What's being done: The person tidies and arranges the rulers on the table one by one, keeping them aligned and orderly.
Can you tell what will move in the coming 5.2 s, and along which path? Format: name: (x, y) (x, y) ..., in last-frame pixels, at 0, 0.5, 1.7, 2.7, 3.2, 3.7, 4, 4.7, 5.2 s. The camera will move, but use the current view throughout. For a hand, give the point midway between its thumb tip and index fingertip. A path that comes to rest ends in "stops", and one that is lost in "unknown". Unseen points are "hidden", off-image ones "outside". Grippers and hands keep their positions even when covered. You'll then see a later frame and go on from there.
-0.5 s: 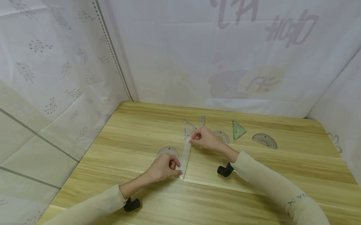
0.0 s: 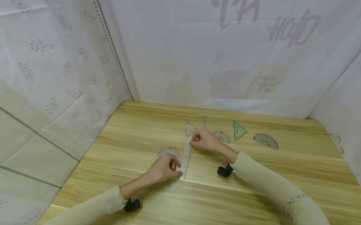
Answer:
left hand: (176, 172) (175, 172) (175, 172) (175, 159) (176, 142) (175, 135) (176, 133) (176, 132) (178, 130)
right hand: (186, 144) (186, 145) (185, 146) (201, 147) (202, 143) (198, 139) (195, 136) (192, 134) (189, 130)

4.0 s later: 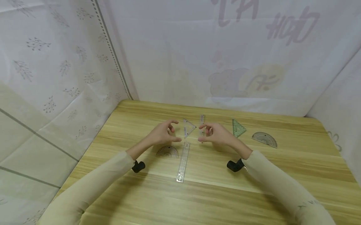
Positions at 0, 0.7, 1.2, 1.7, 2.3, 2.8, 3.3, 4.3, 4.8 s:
left hand: (175, 132) (176, 131) (177, 129) (179, 128) (180, 126) (180, 124) stops
right hand: (194, 135) (191, 132) (188, 129) stops

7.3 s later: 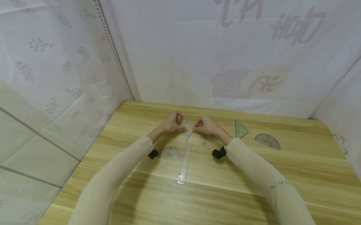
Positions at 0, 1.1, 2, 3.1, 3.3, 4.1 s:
clear triangle ruler: (188, 129) (188, 126) (193, 131) (202, 142) (204, 145) (205, 151)
left hand: (181, 123) (179, 122) (185, 129) (194, 139) (195, 142) (196, 147)
right hand: (190, 129) (189, 127) (195, 132) (205, 143) (207, 146) (209, 154)

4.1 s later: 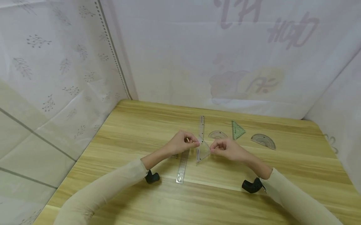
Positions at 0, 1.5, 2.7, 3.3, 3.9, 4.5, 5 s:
clear triangle ruler: (203, 151) (200, 162) stops
left hand: (195, 146) (192, 155) (190, 155) (189, 151) (188, 150) (189, 145) (190, 142)
right hand: (207, 153) (204, 163) (203, 164) (204, 160) (212, 157) (217, 148) (217, 142)

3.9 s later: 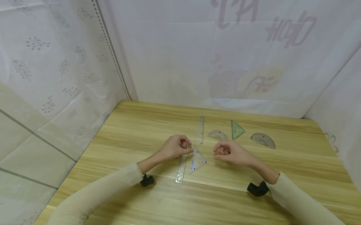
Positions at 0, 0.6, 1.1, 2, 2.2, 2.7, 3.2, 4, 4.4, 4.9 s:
left hand: (187, 150) (189, 144) (190, 141) (190, 139) (191, 139) (192, 137) (193, 137) stops
right hand: (211, 156) (217, 147) (216, 142) (211, 130) (209, 128) (206, 125) (205, 122) (201, 122) stops

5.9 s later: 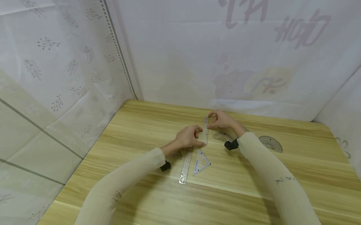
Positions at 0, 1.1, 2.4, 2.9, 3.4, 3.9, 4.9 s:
short clear ruler with dark dots: (205, 131) (206, 129) (205, 124) (206, 125) (206, 127) (208, 131) (211, 137)
left hand: (200, 138) (199, 138) (199, 139) (199, 140) (198, 142) (199, 146) (203, 153)
right hand: (204, 122) (205, 119) (205, 110) (206, 110) (207, 112) (210, 115) (214, 121)

